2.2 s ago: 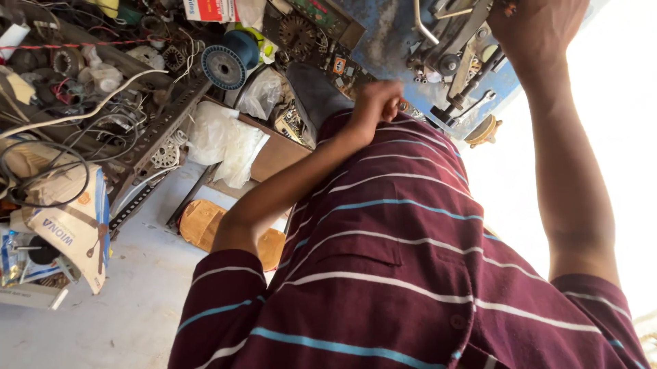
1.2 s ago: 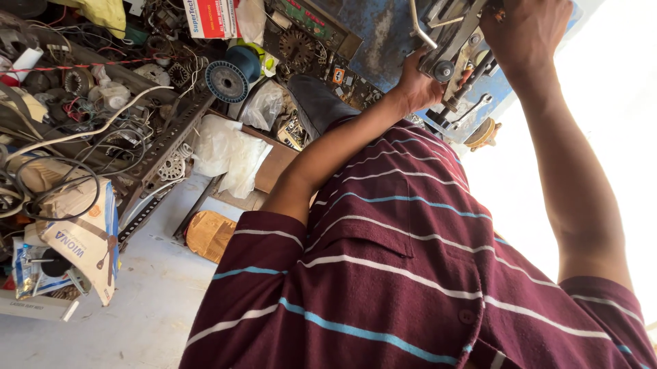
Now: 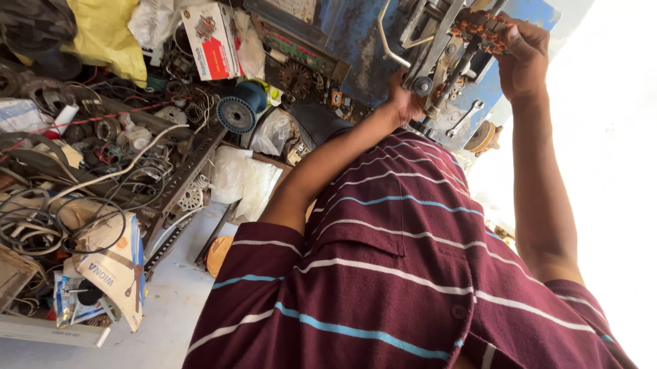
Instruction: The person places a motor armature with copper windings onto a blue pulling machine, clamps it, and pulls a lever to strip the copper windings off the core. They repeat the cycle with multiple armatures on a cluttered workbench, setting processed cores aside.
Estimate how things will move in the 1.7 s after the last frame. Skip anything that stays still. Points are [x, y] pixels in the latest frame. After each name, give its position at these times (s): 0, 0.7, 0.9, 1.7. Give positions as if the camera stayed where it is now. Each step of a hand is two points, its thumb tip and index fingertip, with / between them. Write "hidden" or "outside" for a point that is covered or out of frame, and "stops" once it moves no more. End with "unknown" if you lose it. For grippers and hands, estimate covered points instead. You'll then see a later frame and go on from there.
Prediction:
copper-wound armature on a steel shaft: [480, 33] [478, 27] [478, 27] [472, 8]
left hand: [409, 65]/[439, 75] [308, 55]/[318, 61] outside outside
right hand: [512, 26]/[493, 16] [542, 13]/[545, 2] outside [496, 24]/outside

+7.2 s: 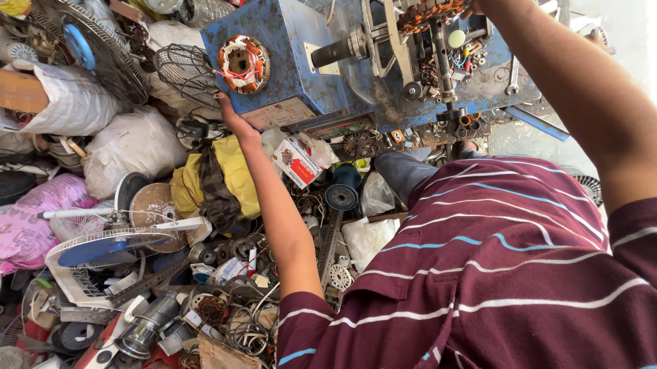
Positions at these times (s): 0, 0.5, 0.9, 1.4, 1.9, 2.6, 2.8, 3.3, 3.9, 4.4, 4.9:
copper-wound armature on a steel shaft: hidden hidden hidden [446, 68] [446, 58] [452, 84] [449, 81] [451, 62] [449, 61] [438, 32] [434, 51]
left hand: [219, 96]/[227, 84] [220, 97]/[228, 86] [225, 109]/[232, 97] [240, 126]/[252, 120] [242, 135]/[255, 129] [259, 145]/[268, 142] [256, 142]/[265, 136] [245, 132]/[255, 124] [249, 129]/[255, 121] [234, 119]/[242, 117] [235, 128]/[245, 124]

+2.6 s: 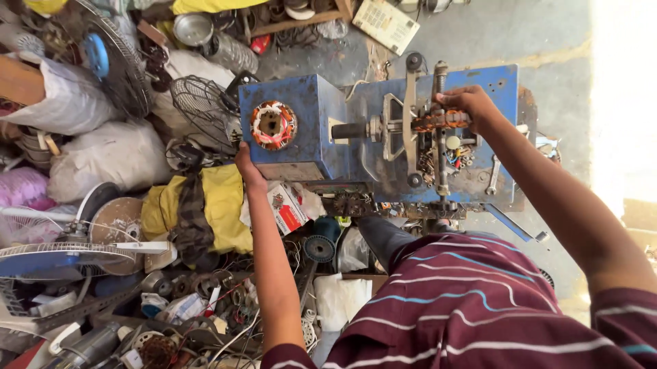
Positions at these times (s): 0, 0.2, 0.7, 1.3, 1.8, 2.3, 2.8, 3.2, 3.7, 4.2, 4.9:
copper-wound armature on a steel shaft: [441, 121] [439, 118] [445, 101] [443, 100] [436, 71] [430, 88] stops
left hand: [241, 143]/[251, 141] [239, 139]/[249, 134] [231, 126]/[241, 120] [235, 125]/[241, 117] [221, 111]/[229, 110] [220, 121]/[231, 119] [215, 118]/[230, 121] [220, 123]/[234, 121] [221, 120]/[235, 120] [225, 122]/[236, 121] [226, 121]/[237, 130]
right hand: [438, 95]/[435, 97] [438, 92]/[436, 94] [444, 72]/[442, 74] [443, 76]/[443, 77] [438, 47]/[434, 49] [432, 64]/[427, 67] [424, 66]/[422, 70] [425, 66]/[423, 69] stops

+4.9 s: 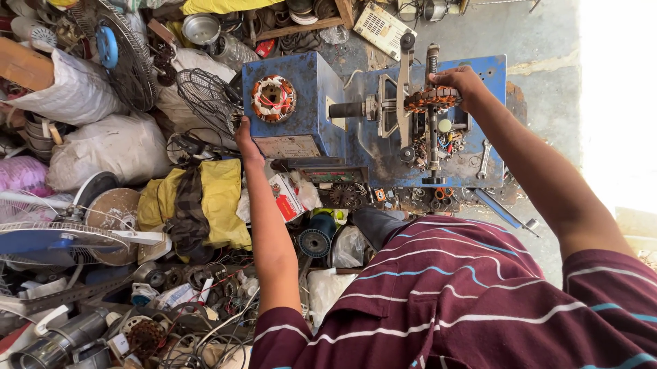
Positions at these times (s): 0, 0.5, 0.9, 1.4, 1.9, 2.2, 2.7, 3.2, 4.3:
left hand: [244, 117]/[253, 128] [243, 117]/[251, 114] stops
right hand: [431, 75]/[429, 78] [429, 75]/[428, 77] [429, 75]/[428, 78] [430, 75]/[428, 77] [428, 76]/[427, 77] [428, 75]/[427, 77] [428, 77]/[427, 79] [428, 76]/[427, 78] [425, 120]/[465, 90]

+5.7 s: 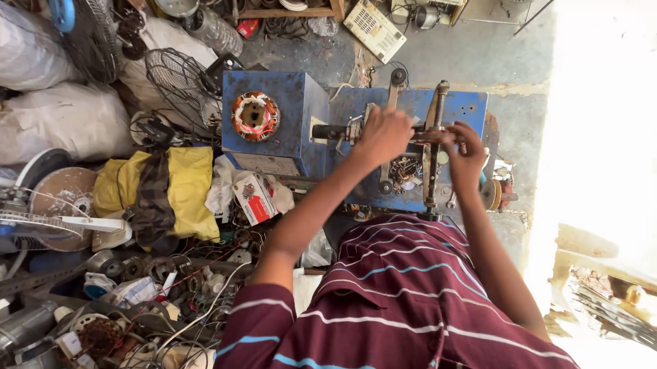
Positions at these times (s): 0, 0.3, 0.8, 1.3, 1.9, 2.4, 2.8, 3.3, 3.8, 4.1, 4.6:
copper-wound armature on a steel shaft: [435, 136] [435, 135] [439, 132] [433, 134] [432, 142] [439, 148] [441, 154] [436, 153] [428, 149] [411, 152] [411, 153]
left hand: [412, 130]/[403, 129] [426, 151]/[421, 155] [434, 140]/[430, 142] [435, 140]/[429, 145] [433, 155]/[427, 160] [422, 159]/[413, 168] [424, 133]/[418, 137] [417, 123]/[413, 130] [418, 128]/[420, 124] [418, 115]/[415, 118] [422, 120]/[416, 120]
right hand: [439, 139]/[447, 126] [458, 136]/[456, 127] [445, 140]/[452, 122] [436, 142]/[444, 125] [436, 148]/[440, 132] [434, 168]/[435, 156] [427, 175]/[435, 160] [454, 146]/[460, 144] [437, 156]/[446, 155] [422, 146]/[417, 145] [417, 147]/[412, 146]

